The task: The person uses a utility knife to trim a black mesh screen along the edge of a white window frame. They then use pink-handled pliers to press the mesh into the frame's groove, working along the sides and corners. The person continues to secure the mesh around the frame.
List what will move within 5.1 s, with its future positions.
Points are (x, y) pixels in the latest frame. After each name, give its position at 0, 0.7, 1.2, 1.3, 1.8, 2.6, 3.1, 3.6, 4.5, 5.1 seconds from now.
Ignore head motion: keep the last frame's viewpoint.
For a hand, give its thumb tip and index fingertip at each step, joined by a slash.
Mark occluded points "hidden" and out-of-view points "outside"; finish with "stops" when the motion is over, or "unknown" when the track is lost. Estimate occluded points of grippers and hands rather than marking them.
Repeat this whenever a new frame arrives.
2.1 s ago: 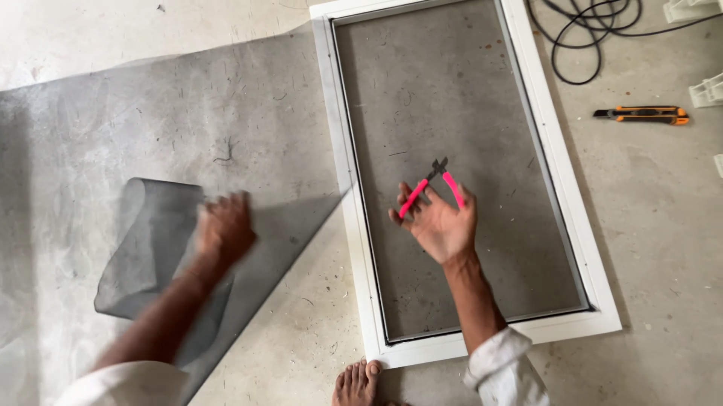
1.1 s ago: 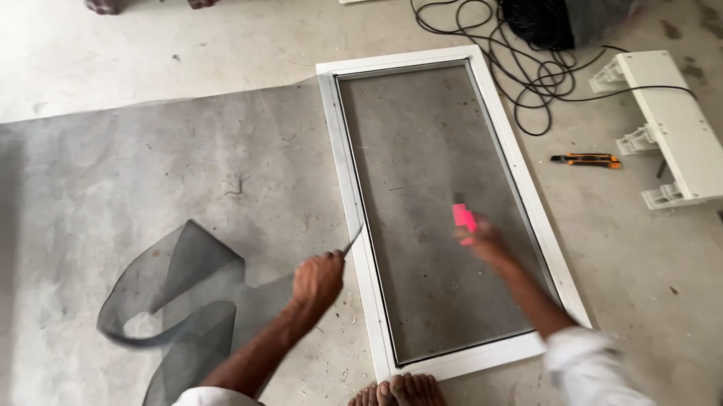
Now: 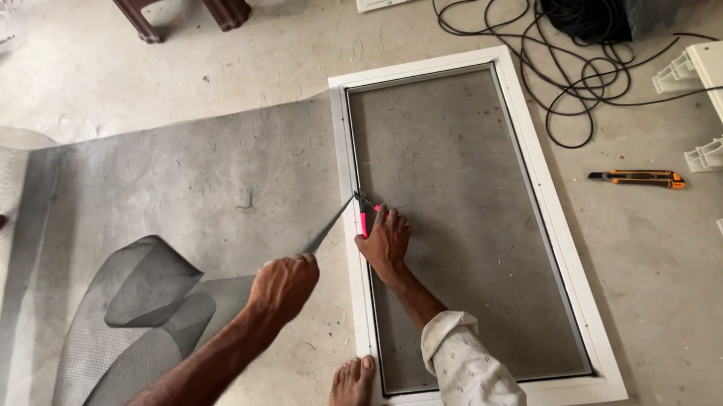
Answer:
pink-handled pliers: (365, 211) (365, 214) (366, 211) (368, 214) (356, 189) (364, 187) (357, 182) (360, 181) (370, 163) (361, 171)
black mesh sheet: (181, 237) (184, 235) (186, 227) (183, 227) (171, 232) (169, 231) (171, 223) (172, 222) (139, 238) (147, 218)
left hand: (294, 275)/(290, 273) (290, 277)/(288, 274) (284, 273)/(281, 267) (272, 267)/(269, 260) (260, 269)/(257, 268) (253, 265)/(249, 261) (255, 269)/(257, 258) (252, 269)/(250, 262) (232, 268)/(238, 260) (237, 264)/(231, 261)
right hand: (362, 237)/(385, 206) (364, 236)/(384, 205) (370, 233)/(382, 207) (368, 233)/(384, 205) (355, 213)/(374, 182) (358, 210)/(379, 185) (357, 205)/(374, 176) (360, 200)/(372, 183) (369, 191)/(391, 155) (361, 197)/(379, 160)

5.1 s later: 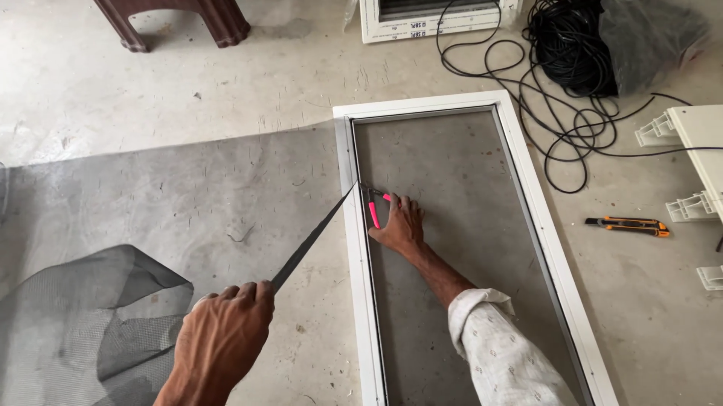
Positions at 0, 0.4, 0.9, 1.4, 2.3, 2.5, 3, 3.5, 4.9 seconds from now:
pink-handled pliers: (374, 203) (370, 199) (363, 188) (362, 180) (365, 182) (366, 183) (365, 184) (365, 187) (363, 166)
black mesh sheet: (164, 254) (174, 249) (167, 248) (184, 234) (201, 218) (200, 220) (197, 219) (196, 220) (198, 211)
left hand: (263, 307)/(254, 303) (258, 322)/(260, 300) (242, 329)/(245, 307) (234, 322)/(234, 306) (214, 295)/(201, 295) (214, 297)/(201, 295) (217, 293)/(203, 293) (218, 291)/(203, 289) (217, 314)/(200, 307)
right hand: (373, 229)/(393, 194) (367, 224)/(388, 190) (359, 211)/(383, 179) (358, 202)/(379, 177) (361, 204)/(377, 184) (359, 205)/(378, 184) (359, 206)/(379, 187) (363, 207)/(381, 187) (362, 184)/(375, 166)

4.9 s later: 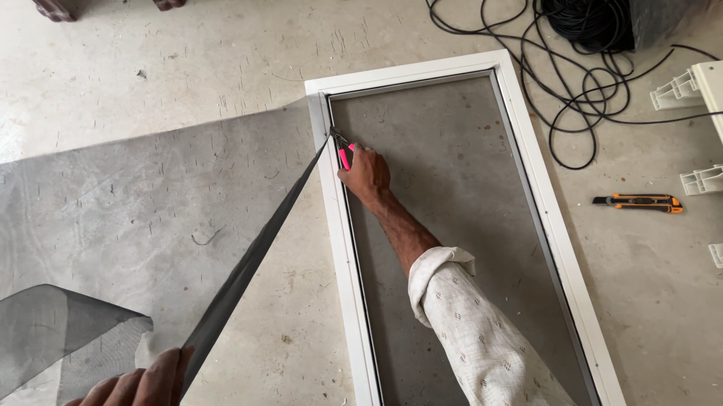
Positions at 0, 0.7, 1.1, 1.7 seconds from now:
pink-handled pliers: (343, 150) (340, 147) (345, 159) (409, 161)
black mesh sheet: (141, 237) (134, 252) (130, 260) (39, 386)
right hand: (344, 172)/(358, 149) (340, 172)/(358, 144) (337, 174)/(356, 164) (410, 151)/(395, 155)

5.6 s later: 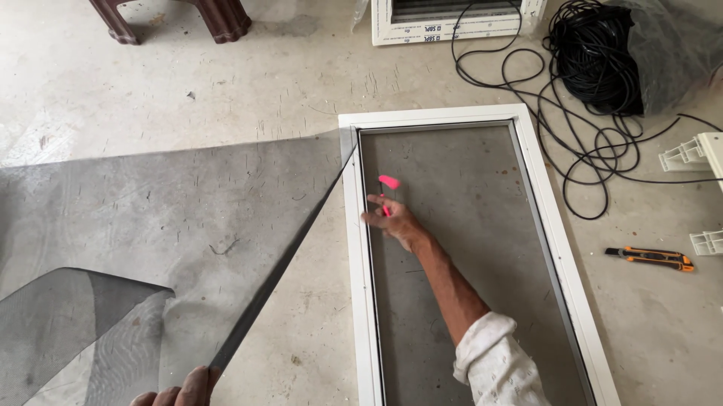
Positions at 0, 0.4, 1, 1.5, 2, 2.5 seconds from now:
pink-handled pliers: (385, 194) (367, 203) (370, 193) (405, 181) (277, 348) (296, 340)
black mesh sheet: hidden (151, 259) (149, 263) (150, 263) (153, 279) (152, 282)
right hand: (370, 212)/(367, 199) (363, 209)/(382, 209) (352, 221)/(388, 192) (409, 185)/(398, 184) (311, 404)/(293, 355) outside/(294, 335)

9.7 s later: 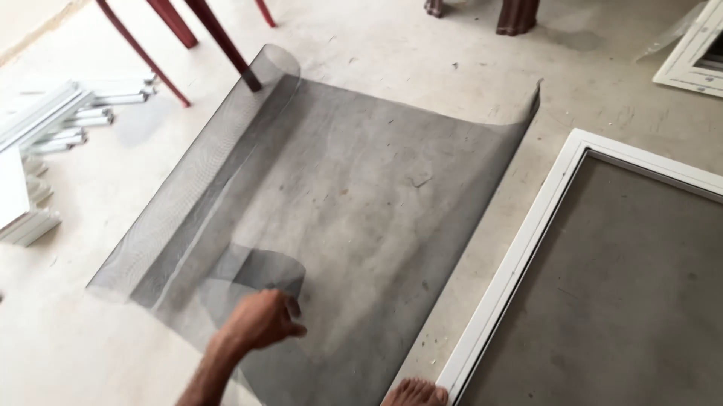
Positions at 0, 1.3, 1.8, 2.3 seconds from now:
left hand: (301, 329)/(292, 314) outside outside/(406, 401) outside/(434, 397)
right hand: (399, 391)/(417, 381) outside outside outside

